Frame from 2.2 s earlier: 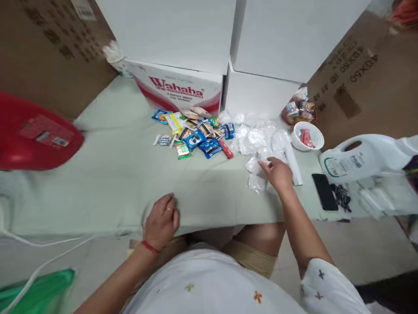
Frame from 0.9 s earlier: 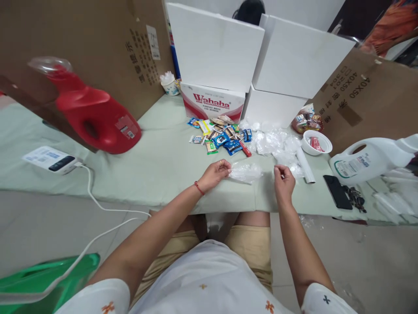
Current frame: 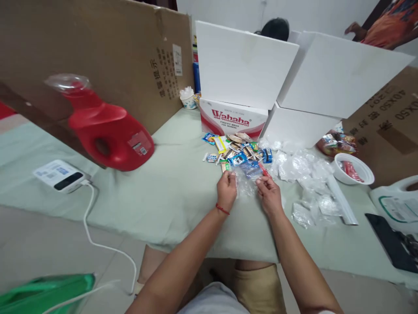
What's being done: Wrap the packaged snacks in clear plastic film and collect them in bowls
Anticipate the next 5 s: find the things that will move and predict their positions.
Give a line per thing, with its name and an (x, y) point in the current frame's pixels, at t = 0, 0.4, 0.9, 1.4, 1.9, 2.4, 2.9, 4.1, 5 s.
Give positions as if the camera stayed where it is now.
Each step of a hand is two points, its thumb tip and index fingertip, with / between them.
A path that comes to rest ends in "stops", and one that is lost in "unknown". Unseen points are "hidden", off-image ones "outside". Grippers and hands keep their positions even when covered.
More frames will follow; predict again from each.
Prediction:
clear plastic film sheet: (247, 181) (238, 185) (236, 187) (236, 191) (238, 199) (248, 200) (259, 191) (249, 192) (241, 199)
left hand: (236, 172)/(235, 180) (227, 169)/(221, 178) (230, 169)/(230, 172) (228, 172)/(225, 179) (235, 181)/(236, 182) (232, 173)/(231, 179) (232, 181)/(235, 168) (241, 184)/(239, 187) (236, 176)/(237, 183)
right hand: (256, 180)/(258, 181) (269, 176)/(266, 180) (246, 186)/(240, 185) (256, 201)/(245, 197) (255, 211)/(245, 207) (271, 241)/(262, 234) (283, 202)/(286, 199) (254, 188)/(254, 180) (242, 189)/(238, 183)

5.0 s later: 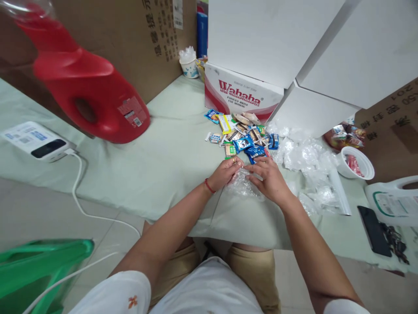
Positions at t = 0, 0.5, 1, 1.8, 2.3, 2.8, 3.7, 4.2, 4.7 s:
clear plastic film sheet: (244, 184) (249, 185) (260, 195) (274, 212) (294, 228) (260, 214) (250, 209) (244, 210) (243, 206)
left hand: (245, 161)/(243, 167) (235, 151)/(237, 159) (232, 148)/(233, 157) (222, 170)/(217, 172) (274, 217)/(269, 212) (227, 175)/(224, 187) (222, 190)/(227, 189) (215, 176)/(214, 168) (219, 181)/(221, 168)
right hand: (249, 175)/(245, 168) (272, 196)/(267, 195) (301, 222)/(299, 222) (320, 195)/(318, 199) (302, 191)/(298, 193) (318, 211)/(290, 199) (264, 188)/(264, 192) (268, 201)/(269, 205) (278, 179)/(279, 181)

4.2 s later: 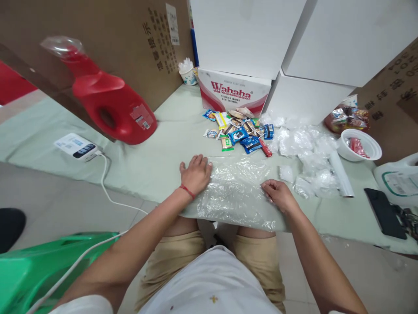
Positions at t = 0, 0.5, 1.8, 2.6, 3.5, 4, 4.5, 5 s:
pair of blue snack packets: (251, 144) (251, 144) (256, 152) (256, 150) (231, 175) (228, 177) (228, 177) (234, 181)
left hand: (210, 164)/(210, 159) (216, 170)/(217, 159) (216, 171)/(217, 160) (217, 171)/(217, 159) (220, 173)/(218, 158) (220, 173)/(218, 158) (225, 173)/(220, 160) (213, 201)/(217, 188)
right hand: (260, 183)/(264, 189) (272, 165)/(275, 167) (258, 154)/(257, 147) (261, 157)/(259, 146) (235, 181)/(235, 171) (240, 158)/(240, 155) (251, 218)/(242, 214) (238, 193)/(236, 181)

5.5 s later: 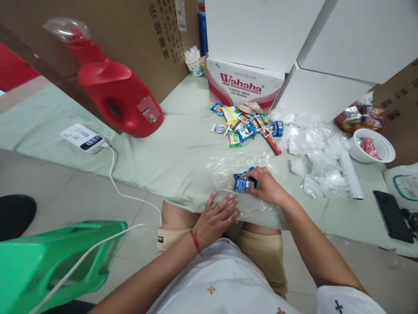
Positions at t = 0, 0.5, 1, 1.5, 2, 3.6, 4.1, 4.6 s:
clear plastic film sheet: (243, 186) (243, 186) (244, 183) (243, 175) (241, 175) (246, 180) (241, 181) (252, 187)
pair of blue snack packets: (244, 181) (242, 181) (240, 182) (240, 182) (240, 182) (244, 179) (240, 180) (251, 187)
left hand: (232, 219)/(240, 214) (218, 221)/(233, 218) (218, 199)/(220, 200) (222, 170)/(221, 171) (221, 171)/(218, 165) (235, 177)/(228, 172) (238, 180)/(241, 183) (251, 183)/(242, 171)
right hand: (250, 187)/(244, 177) (247, 184)/(242, 174) (266, 216)/(257, 211) (273, 170)/(269, 169) (245, 160)/(241, 160) (260, 182)/(262, 183) (237, 195)/(238, 181) (265, 186)/(258, 181)

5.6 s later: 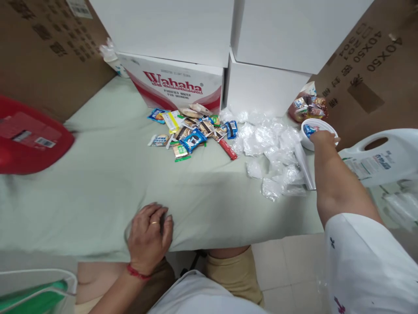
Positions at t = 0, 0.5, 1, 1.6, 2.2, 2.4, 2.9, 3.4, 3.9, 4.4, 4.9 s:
clear plastic film sheet: (255, 167) (255, 171) (203, 197) (207, 193) (198, 200) (185, 200) (189, 208) (191, 207) (181, 206) (189, 215) (197, 212)
left hand: (170, 217)/(169, 210) (168, 217)/(168, 212) (196, 199)/(192, 200) (200, 208)/(197, 201) (169, 203)/(171, 208) (154, 205)/(153, 208) (154, 214)/(177, 211) (182, 215)/(180, 216) (127, 218)/(125, 220) (138, 217)/(135, 222) (144, 198)/(128, 200)
right hand: (309, 122)/(309, 128) (258, 165)/(259, 163) (211, 192)/(211, 189) (219, 190)/(221, 186) (205, 200)/(215, 181) (214, 199)/(218, 192) (186, 219)/(185, 217) (197, 215)/(199, 216) (229, 227)/(233, 230) (220, 213)/(221, 198) (228, 218)/(227, 216)

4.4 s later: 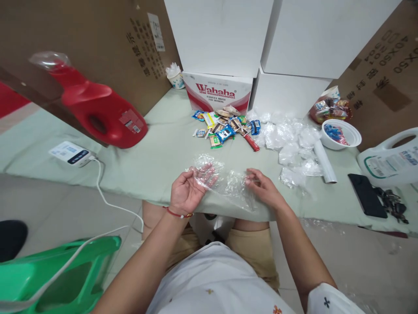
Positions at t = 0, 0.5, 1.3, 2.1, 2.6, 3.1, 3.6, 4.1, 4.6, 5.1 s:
clear plastic film sheet: (223, 181) (229, 181) (230, 186) (229, 185) (224, 190) (228, 190) (231, 183) (229, 177) (224, 183) (225, 183)
left hand: (194, 172)/(193, 175) (197, 163)/(188, 162) (213, 182)/(212, 186) (224, 180)/(222, 185) (200, 176)/(200, 190) (201, 178)/(188, 168) (199, 154)/(199, 167) (210, 159)/(214, 158) (199, 185)/(196, 179) (219, 163)/(220, 155)
right hand: (247, 181)/(246, 173) (253, 184)/(251, 187) (254, 187)/(255, 192) (238, 176)/(237, 179) (244, 184)/(241, 171) (246, 161)/(246, 165) (255, 152)/(253, 155) (225, 181)/(218, 175) (254, 187)/(250, 192) (243, 171)/(243, 160)

